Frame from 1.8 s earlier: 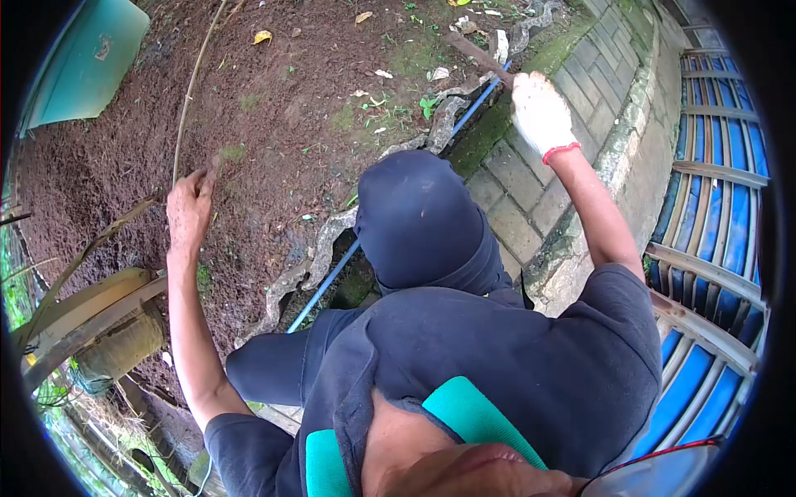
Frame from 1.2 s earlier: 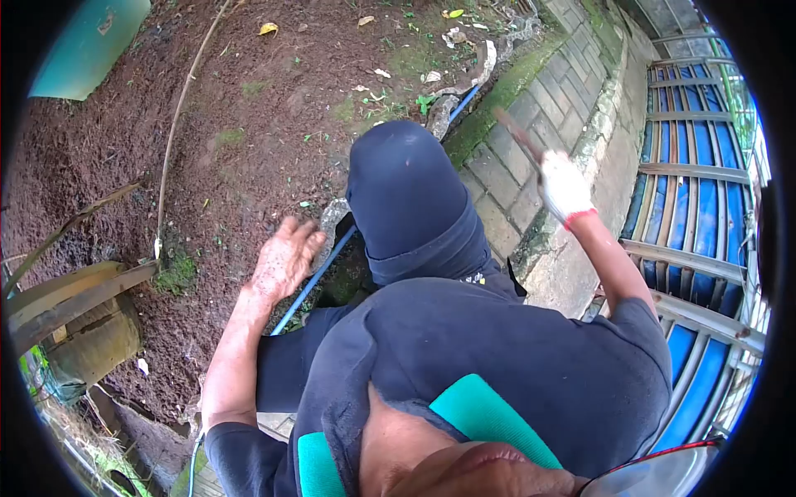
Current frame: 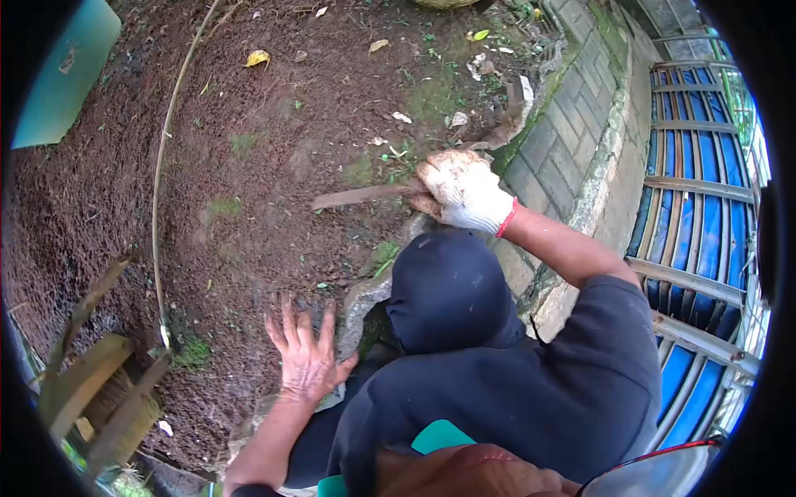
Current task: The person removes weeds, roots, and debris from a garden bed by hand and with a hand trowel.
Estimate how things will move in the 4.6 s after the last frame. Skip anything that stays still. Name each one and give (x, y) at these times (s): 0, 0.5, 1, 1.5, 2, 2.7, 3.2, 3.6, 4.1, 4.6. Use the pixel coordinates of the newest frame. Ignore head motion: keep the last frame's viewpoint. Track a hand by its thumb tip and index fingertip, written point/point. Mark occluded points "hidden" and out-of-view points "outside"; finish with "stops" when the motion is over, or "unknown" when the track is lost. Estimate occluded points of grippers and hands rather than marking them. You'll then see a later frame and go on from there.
muddy hand trowel: (379, 193) (379, 186) (740, 308) hidden hidden hidden hidden hidden hidden hidden
left hand: (355, 357)/(328, 307) (355, 356)/(319, 308) (736, 340)/(709, 317) unknown
right hand: (419, 201)/(430, 179) (419, 197)/(426, 174) (741, 360)/(726, 387) unknown

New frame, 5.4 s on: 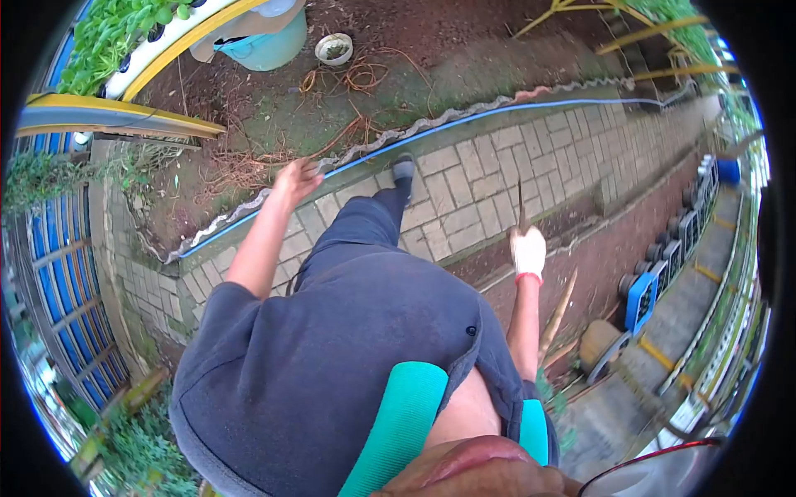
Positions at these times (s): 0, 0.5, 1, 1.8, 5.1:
muddy hand trowel: (521, 214) (313, 37) (362, 108) (381, 104) (409, 122)
large coil of orange root: (364, 76) (364, 76) (364, 76) (364, 76) (358, 126)
left hand: (306, 157)/(315, 163) (402, 61)/(407, 61) (359, 103)/(361, 102) (387, 97)/(387, 101) (412, 121)/(406, 120)
right hand: (510, 229)/(520, 235) (352, 64)/(353, 49) (359, 67)/(358, 67) (290, 59)/(287, 61) (358, 129)/(333, 127)

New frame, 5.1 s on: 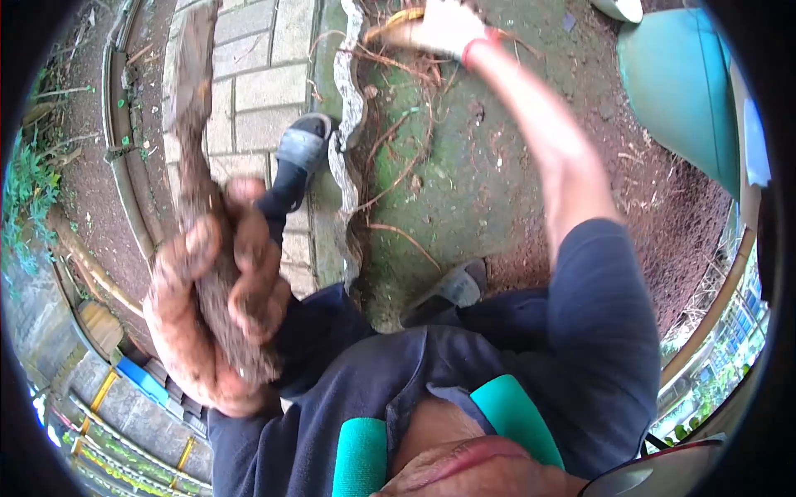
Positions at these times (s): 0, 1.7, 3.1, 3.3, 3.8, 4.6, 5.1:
muddy hand trowel: (201, 199) (144, 115) (117, 131) (133, 136) (106, 152) (136, 163) (146, 206)
thin curved orange root: (408, 239) (408, 239) (408, 239) (408, 239) (408, 239) (377, 232) hidden
left hand: (181, 223)/(247, 180) (124, 132)/(201, 110) (106, 155)/(164, 124) (113, 160)/(179, 133) (89, 185)/(153, 144) (132, 201)/(202, 167) (135, 247)/(202, 198)
right hand: (398, 37)/outside outside outside (391, 11)/outside (396, 112)/(389, 97) (403, 249)/(388, 239) (407, 79)/(405, 60)

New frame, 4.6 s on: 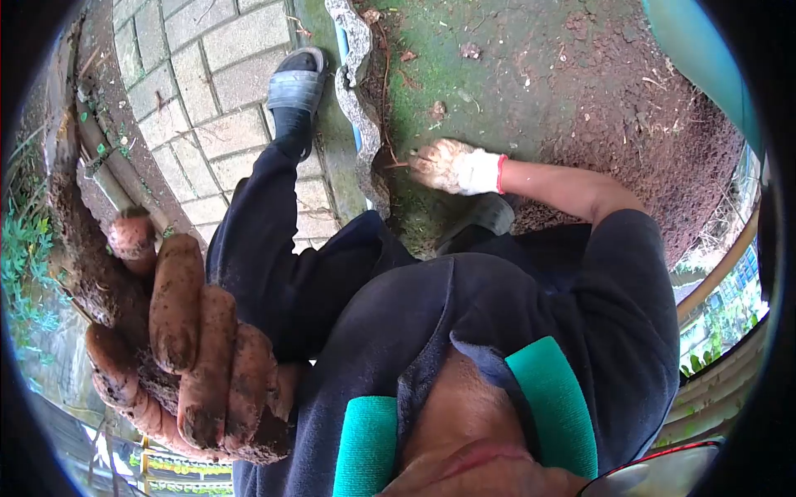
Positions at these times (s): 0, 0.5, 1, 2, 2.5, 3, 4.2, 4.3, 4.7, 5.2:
muddy hand trowel: (90, 255) (138, 314) (109, 303) (89, 237) (106, 230) (111, 176) (446, 101) (451, 104) (427, 111) (471, 126)
left hand: (115, 312)/(190, 198) (157, 377)/(211, 252) (163, 361)/(203, 256) (107, 307)/(149, 205) (119, 312)/(183, 191) (109, 264)/(191, 146) (463, 127)/(442, 115) (468, 128)/(445, 117) (443, 132)/(430, 125) (480, 153)/(465, 144)
right hand: (433, 182)/(415, 173) outside outside (419, 120)/(402, 98) outside outside (636, 44)/(643, 40) (614, 26)/(623, 18) (608, 92)/(614, 93) (598, 124)/(605, 124)

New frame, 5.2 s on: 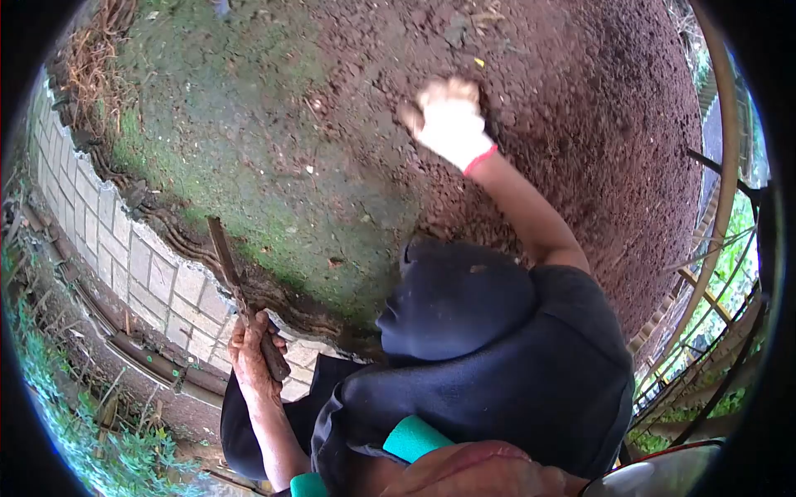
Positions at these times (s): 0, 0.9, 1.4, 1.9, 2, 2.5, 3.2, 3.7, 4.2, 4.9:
muddy hand trowel: (243, 302) (252, 293) (250, 291) (252, 303) (250, 302) (253, 290) (273, 275) (279, 267) (400, 241) (502, 108)
left hand: (259, 314)/(262, 306) (268, 305)/(271, 297) (268, 306)/(271, 300) (267, 313)/(268, 304) (266, 313)/(268, 303) (266, 300)/(270, 289) (286, 289)/(288, 275) (295, 282)/(296, 268) (418, 255)/(407, 250) (299, 161)/(267, 146)
right hand: (418, 98)/(426, 85) outside outside (428, 23)/(433, 7) (435, 1)/outside (435, 141)/(439, 112) (497, 169)/(535, 138) (500, 138)/(510, 116) (413, 221)/(409, 188) (495, 94)/(492, 70)

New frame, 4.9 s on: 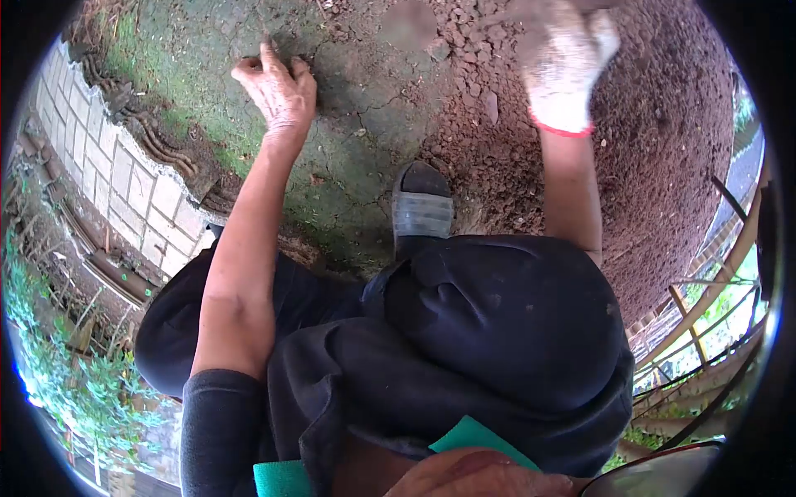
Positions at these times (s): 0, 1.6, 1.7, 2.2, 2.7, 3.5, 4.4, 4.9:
muddy hand trowel: (547, 12) outside outside outside (543, 11) (554, 39) (612, 116) (610, 120)
left hand: (295, 59)/(262, 40) (299, 43)/(270, 23) (300, 49)/(271, 28) unknown
right hand: outside outside outside outside outside (599, 45)/(567, 16) (638, 114)/(632, 90) (629, 127)/(608, 89)

